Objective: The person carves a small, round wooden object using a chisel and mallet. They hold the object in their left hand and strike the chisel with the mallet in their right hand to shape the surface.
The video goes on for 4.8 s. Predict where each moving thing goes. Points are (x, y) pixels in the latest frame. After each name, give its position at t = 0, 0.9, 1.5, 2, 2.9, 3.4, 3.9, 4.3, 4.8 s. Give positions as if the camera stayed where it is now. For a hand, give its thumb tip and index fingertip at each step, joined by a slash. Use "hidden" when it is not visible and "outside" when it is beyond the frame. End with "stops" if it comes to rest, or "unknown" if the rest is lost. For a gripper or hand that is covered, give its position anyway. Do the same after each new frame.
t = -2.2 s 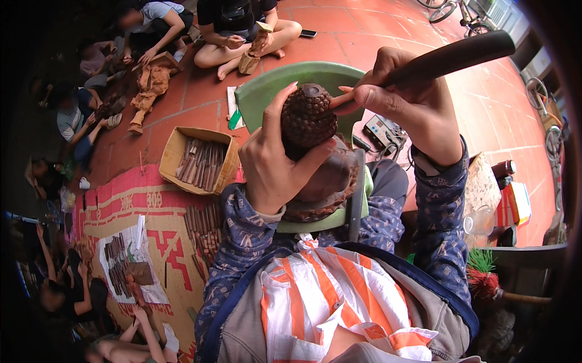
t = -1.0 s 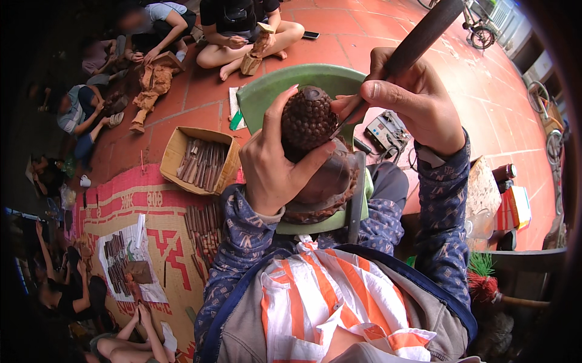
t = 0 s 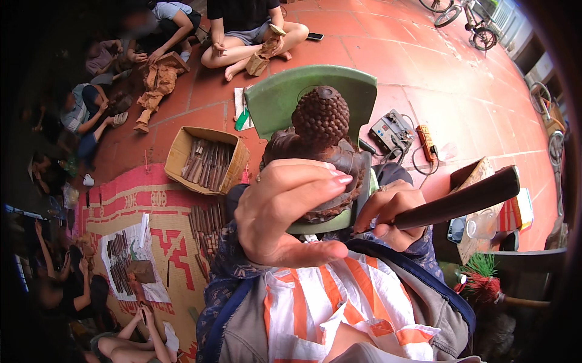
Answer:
wooden-handled chisel: (423, 215) (414, 257) (428, 162) (432, 145) (436, 141) (441, 147) (440, 133) (446, 158) (443, 140)
flat dark mallet: (364, 186) (365, 179) (476, 156) (520, 168) (546, 182) (558, 193) (555, 179) (559, 191) (554, 194)
left hand: (354, 249)/(337, 167) (395, 255)/(419, 233) (457, 195)/(459, 170) (468, 170)/(465, 145) (470, 169)/(480, 136) (469, 178)/(494, 138) (476, 167)/(502, 127) (480, 192)/(504, 163) (478, 174)/(505, 134)
right hand: (371, 231)/(381, 225) (352, 221)/(375, 191) (441, 189)/(443, 174) (470, 178)/(486, 158) (490, 175)/(506, 157) (508, 181)/(522, 161) (509, 175)/(527, 159) (518, 182)/(528, 169) (518, 173)/(525, 172)

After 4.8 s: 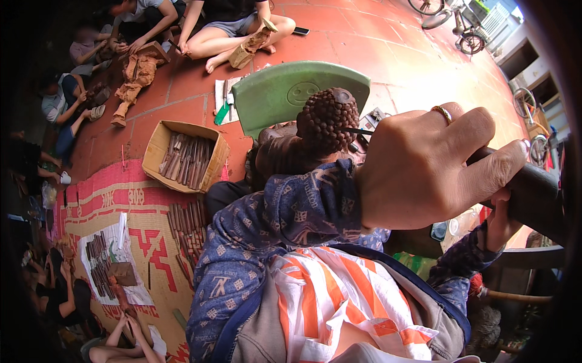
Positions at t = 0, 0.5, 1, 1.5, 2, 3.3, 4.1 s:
wooden-handled chisel: (450, 152) (438, 187) (425, 192) (432, 202) (435, 200) (419, 220) (406, 228)
flat dark mallet: (541, 201) (533, 199) (504, 239) (507, 251) (507, 249) (490, 267) (472, 259)
left hand: (479, 184)/(508, 153) (479, 214)/(495, 203) (456, 245)/(462, 207) (453, 256)/(462, 213) (458, 252)/(466, 206) (432, 283)/(436, 229) (424, 260)/(442, 256)
right hand: (506, 180)/(512, 179) (498, 181)/(509, 176) (456, 217)/(477, 195) (477, 202)/(489, 207) (481, 205)/(493, 206) (480, 214)/(490, 223) (464, 208)/(474, 218)

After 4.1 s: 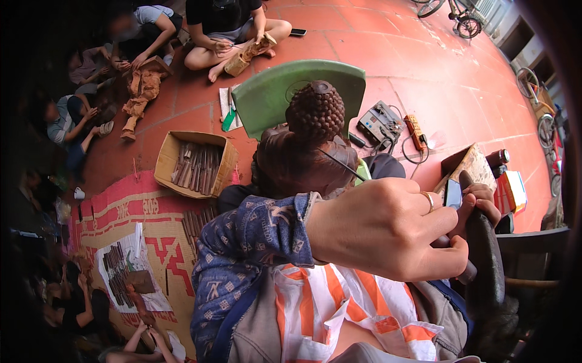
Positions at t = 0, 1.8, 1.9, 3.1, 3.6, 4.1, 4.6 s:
wooden-handled chisel: (405, 215) (375, 240) (376, 240) (399, 217) (401, 219) (405, 207) (398, 241)
flat dark mallet: (482, 245) (478, 314) (478, 318) (488, 259) (491, 262) (494, 250) (395, 168)
left hand: (426, 248)/(444, 242) (365, 324)/(380, 266) (366, 322)/(380, 264) (418, 268)/(430, 232) (417, 273)/(427, 229) (416, 222)/(439, 219) (410, 264)/(435, 259)
right hand: (469, 192)/(481, 201) (522, 243)/(530, 267) (523, 243)/(530, 265) (482, 198)/(496, 209) (491, 193)/(503, 208) (487, 185)/(500, 196) (381, 186)/(388, 180)

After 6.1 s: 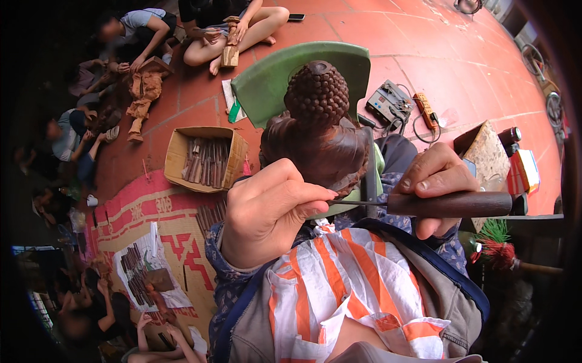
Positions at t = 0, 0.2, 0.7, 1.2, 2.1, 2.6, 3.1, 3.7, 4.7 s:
wooden-handled chisel: (414, 204) (423, 193) (438, 118) (436, 119) (399, 185) (394, 183) (414, 156) (408, 152) (415, 170)
left hand: (330, 208)/(326, 190) (339, 199)/(334, 181) (349, 134)/(305, 64) (349, 129)/(309, 65) stops
right hand: (418, 243)/(412, 190) (367, 211)/(379, 187) (388, 110)/(396, 100) (389, 111)/(398, 107) (358, 156)/(375, 139) (351, 148)/(369, 137) (384, 140)/(390, 131) (377, 143)/(382, 129) (365, 139)/(378, 124)

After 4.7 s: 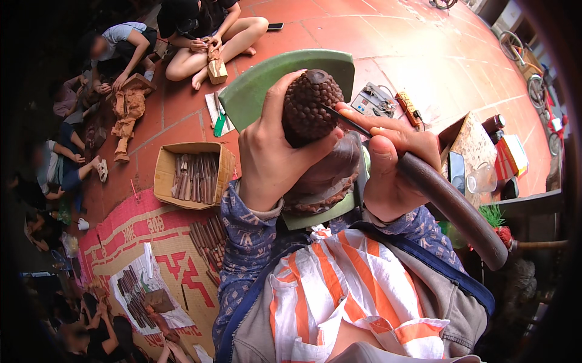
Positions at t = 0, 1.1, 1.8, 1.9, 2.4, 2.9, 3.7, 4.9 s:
wooden-handled chisel: (414, 169) (421, 112) (422, 161) (420, 163) (428, 164) (386, 192) (379, 177) (377, 187)
left hand: (340, 132)/(300, 74) (339, 131)/(298, 73) (340, 131)/(298, 73) (340, 131)/(299, 73) (335, 154)/(285, 92) (311, 168)/(296, 158) (352, 143)/(301, 67) (344, 144)/(292, 74)
right hand: (364, 143)/(375, 128) (392, 108)/(397, 112) (358, 138)/(374, 129) (356, 140)/(372, 131) (396, 154)/(395, 153) (375, 214)/(363, 184) (377, 223)/(361, 201) (349, 234)/(362, 204)

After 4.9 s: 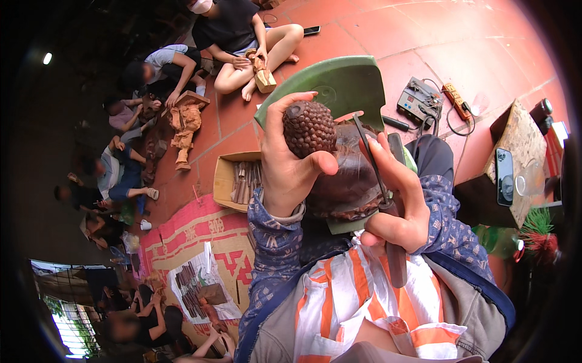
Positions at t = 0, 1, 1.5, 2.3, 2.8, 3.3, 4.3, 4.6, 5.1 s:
wooden-handled chisel: (387, 201) (389, 177) (388, 166) (387, 160) (387, 161) (388, 162) (407, 178) (402, 183) (408, 194)
dark wooden Buddha statue: (335, 163) (331, 173) (330, 172) stops
left hand: (343, 163)/(300, 97) (352, 169)/(328, 107) (351, 166)/(323, 107) (353, 172)/(319, 105) (353, 174)/(319, 105) (353, 172)/(318, 105) (359, 183)/(323, 106) (357, 183)/(319, 103) (357, 195)/(310, 127)
right hand: (356, 247)/(369, 219) (386, 180)/(386, 159) (389, 175)/(381, 149) (369, 180)/(372, 153) (369, 174)/(373, 154) (366, 169)/(374, 156) (415, 213)/(395, 183) (426, 229)/(397, 185) (442, 211)/(398, 196)

